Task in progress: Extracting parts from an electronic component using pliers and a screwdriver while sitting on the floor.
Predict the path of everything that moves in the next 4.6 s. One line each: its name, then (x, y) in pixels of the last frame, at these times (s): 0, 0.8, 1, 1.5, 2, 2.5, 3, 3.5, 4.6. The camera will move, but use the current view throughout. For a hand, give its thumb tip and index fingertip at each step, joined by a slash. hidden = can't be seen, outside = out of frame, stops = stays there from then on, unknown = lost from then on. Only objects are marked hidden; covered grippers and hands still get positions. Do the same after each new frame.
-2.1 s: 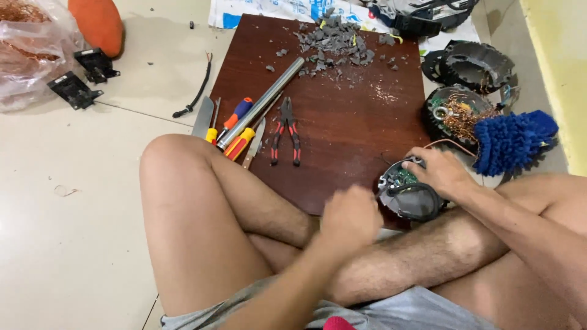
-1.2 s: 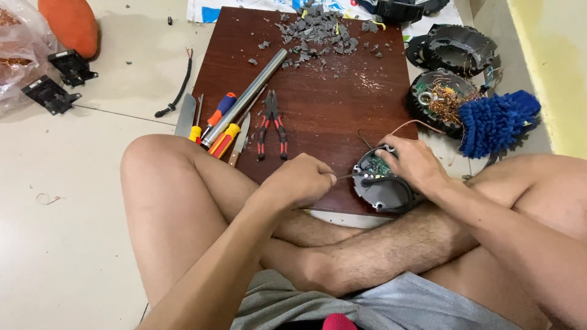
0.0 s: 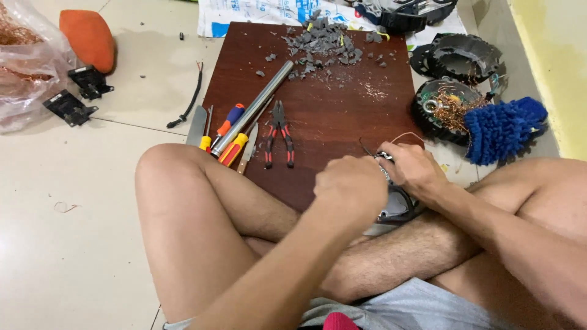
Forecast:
round black motor housing with green circuit board: (396, 194) (390, 188) (388, 186) (386, 187) (386, 185) (394, 190) (387, 187) (373, 173) (383, 185)
blue-handled flathead screwdriver: (357, 188) (368, 193) (358, 190) (357, 190) (361, 179) (366, 184) (370, 189) hidden (326, 185)
left hand: (362, 173)/(364, 186) (366, 210)/(370, 204) (352, 199)/(354, 197) (351, 204)/(352, 206) (351, 200)/(351, 185) (366, 190)/(365, 191) (357, 217)/(360, 204) (413, 171)/(407, 163) (316, 188)/(321, 183)
right hand: (379, 161)/(379, 156) (399, 160)/(403, 159) (395, 160)/(396, 153) (390, 160)/(389, 155) (389, 160)/(388, 154) (389, 158)/(386, 153) (393, 160)/(393, 154) (390, 162)/(389, 162) (377, 158)/(375, 154)

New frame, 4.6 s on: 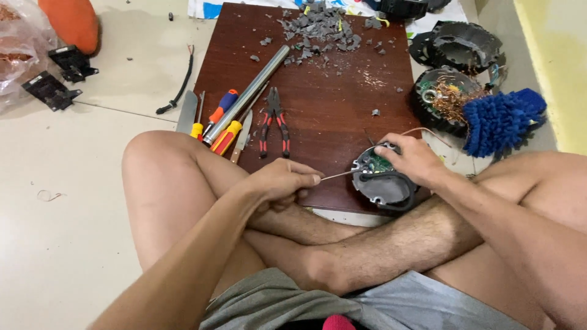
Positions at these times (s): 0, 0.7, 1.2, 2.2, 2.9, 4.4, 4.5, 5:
round black motor housing with green circuit board: (384, 179) (390, 173) (373, 175) (384, 178) (380, 179) (378, 175) (379, 177) (385, 181)
blue-handled flathead screwdriver: (327, 178) (359, 167) (356, 167) (350, 168) (333, 177) (348, 159) (348, 159) (346, 165)
left hand: (316, 181)/(322, 176) (351, 187)/(351, 182) (406, 188)/(406, 197) (334, 166)/(327, 170) (327, 186)/(333, 187) (328, 159)/(314, 168) (324, 157)/(316, 167) (350, 188)/(352, 197)
right hand: (379, 151)/(377, 147) (383, 150)/(380, 146) (384, 147)/(383, 144) (379, 150)/(377, 146) (379, 151)/(378, 147) (371, 160)/(381, 147) (368, 163)/(376, 147) (373, 164)/(378, 149)

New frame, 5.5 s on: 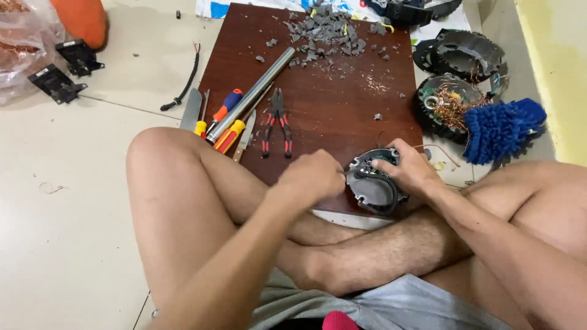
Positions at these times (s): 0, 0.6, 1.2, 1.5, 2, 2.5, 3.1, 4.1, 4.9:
round black motor housing with green circuit board: (377, 182) (377, 180) (383, 183) (376, 180) (367, 186) (370, 191) (366, 192) stops
blue-handled flathead screwdriver: (347, 172) (346, 174) (340, 169) (337, 166) (331, 161) (320, 195) (319, 196) (325, 193) (333, 200)
left hand: (337, 179)/(339, 181) (339, 177)/(338, 183) (353, 207)/(353, 208) (335, 186)/(331, 184) (315, 149)/(299, 157) (308, 208)/(314, 205) (309, 210)/(315, 204) (311, 206)/(313, 203) (316, 232)/(321, 205)
right hand: (372, 166)/(382, 152) (373, 164)/(382, 151) (374, 166)/(382, 152) (372, 163)/(383, 151) (358, 171)/(363, 156) (363, 175)/(363, 158) (357, 175)/(362, 160) (355, 180)/(356, 161) (360, 174)/(367, 161)

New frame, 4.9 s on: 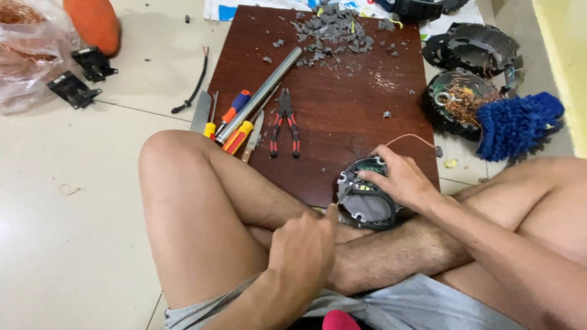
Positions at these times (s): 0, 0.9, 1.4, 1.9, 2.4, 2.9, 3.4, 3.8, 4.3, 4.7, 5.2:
round black motor housing with green circuit board: (369, 192) (378, 175) (403, 138) (394, 148) (413, 148) (397, 168) (392, 171) (394, 175) (395, 180) stops
blue-handled flathead screwdriver: (338, 203) (350, 187) (326, 204) (305, 162) (320, 143) (303, 164) stops
small yellow and red screwdriver: (211, 124) (211, 124) (211, 124) (211, 124) (211, 124) (211, 124) (230, 87) (348, 182) (338, 184) stops
left hand: (320, 235)/(325, 208) (346, 208)/(343, 205) (322, 217)/(323, 214) (296, 189)/(297, 173) (308, 166)/(310, 152) (227, 131)/(215, 124) (224, 103)/(206, 119) (345, 194)/(326, 189) (343, 193)/(339, 185) stops
right hand: (364, 176)/(371, 162) (378, 155)/(390, 145) (401, 133)/(406, 120) (391, 141)/(397, 128) (415, 132)/(436, 116) (388, 155)/(401, 140) (384, 156)/(399, 141) (390, 162)/(400, 142) (391, 169)/(401, 150) stops

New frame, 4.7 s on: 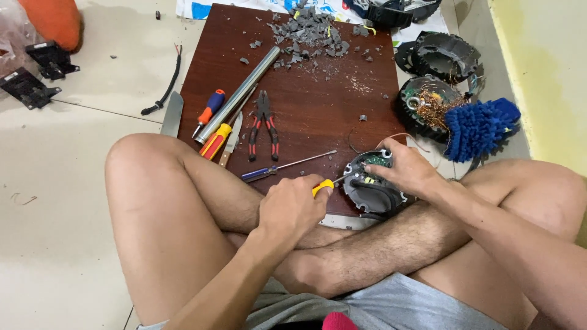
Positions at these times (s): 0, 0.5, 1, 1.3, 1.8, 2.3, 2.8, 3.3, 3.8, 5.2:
small yellow and red screwdriver: (325, 187) (327, 189) (338, 188) (351, 196) (352, 201) (344, 205) (336, 205) (338, 201) stops
left hand: (324, 194)/(322, 184) (326, 195)/(322, 185) (331, 192)/(324, 188) (330, 180)/(340, 200) (338, 202)/(331, 213) (329, 201)/(320, 211) (323, 199)/(313, 211) (327, 198)/(312, 206) (329, 207)/(311, 188) (333, 206)/(314, 192)

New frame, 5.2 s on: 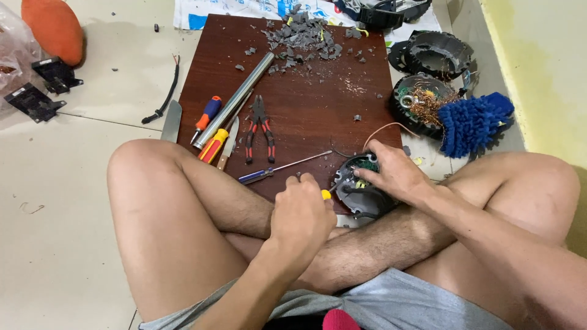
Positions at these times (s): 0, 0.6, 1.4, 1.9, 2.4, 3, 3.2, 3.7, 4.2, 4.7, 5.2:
round black motor housing with green circuit board: (365, 186) (366, 186) (366, 185) (367, 185) (366, 184) (367, 184) (365, 183) (363, 186) (361, 184) (366, 177) (340, 160)
small yellow and red screwdriver: (327, 194) (325, 198) (323, 195) (335, 189) (338, 200) (319, 183) (320, 191) (314, 180) (309, 184) (298, 157) (337, 139)
left hand: (327, 205)/(308, 192) (319, 197)/(307, 205) (321, 205)/(306, 193) (329, 187)/(319, 203) (330, 201)/(324, 206) (311, 176)/(311, 184) (314, 187)/(315, 191) (308, 171)/(307, 179) (302, 177)/(302, 186) (297, 167)/(294, 173) (316, 165)/(329, 170)
right hand: (360, 175)/(367, 155) (361, 176)/(367, 156) (360, 175)/(368, 156) (362, 174)/(369, 157) (362, 170)/(374, 156) (359, 171)/(372, 155) (357, 169)/(370, 155) (356, 174)/(366, 156) (354, 171)/(365, 158) (360, 162)/(373, 149) (350, 152)/(334, 144)

